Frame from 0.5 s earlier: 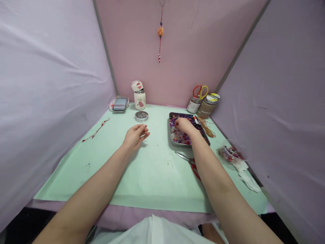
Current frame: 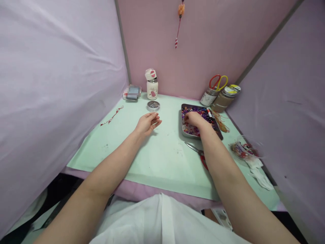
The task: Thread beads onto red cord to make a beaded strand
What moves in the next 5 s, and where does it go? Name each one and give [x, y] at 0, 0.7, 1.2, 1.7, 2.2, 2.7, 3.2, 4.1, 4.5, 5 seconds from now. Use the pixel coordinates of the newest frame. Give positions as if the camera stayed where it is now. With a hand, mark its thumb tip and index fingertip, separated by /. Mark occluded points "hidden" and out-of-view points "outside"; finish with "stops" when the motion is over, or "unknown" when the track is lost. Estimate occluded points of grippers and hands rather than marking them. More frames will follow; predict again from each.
left hand: [158, 113]/[157, 115] [164, 115]/[163, 118] stops
right hand: [187, 121]/[185, 122] [168, 111]/[168, 110] [165, 113]/[165, 112] [165, 113]/[164, 112] [165, 113]/[164, 113] [165, 113]/[164, 113] [165, 114]/[163, 113] [164, 115]/[162, 115] [164, 115]/[161, 116] [169, 108]/[166, 106]

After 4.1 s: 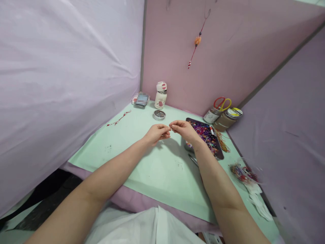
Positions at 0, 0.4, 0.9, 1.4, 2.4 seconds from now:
right hand: [172, 126]/[169, 126] [172, 126]/[169, 126] [178, 120]/[174, 117] [192, 132]/[190, 132] [191, 126]/[188, 125]

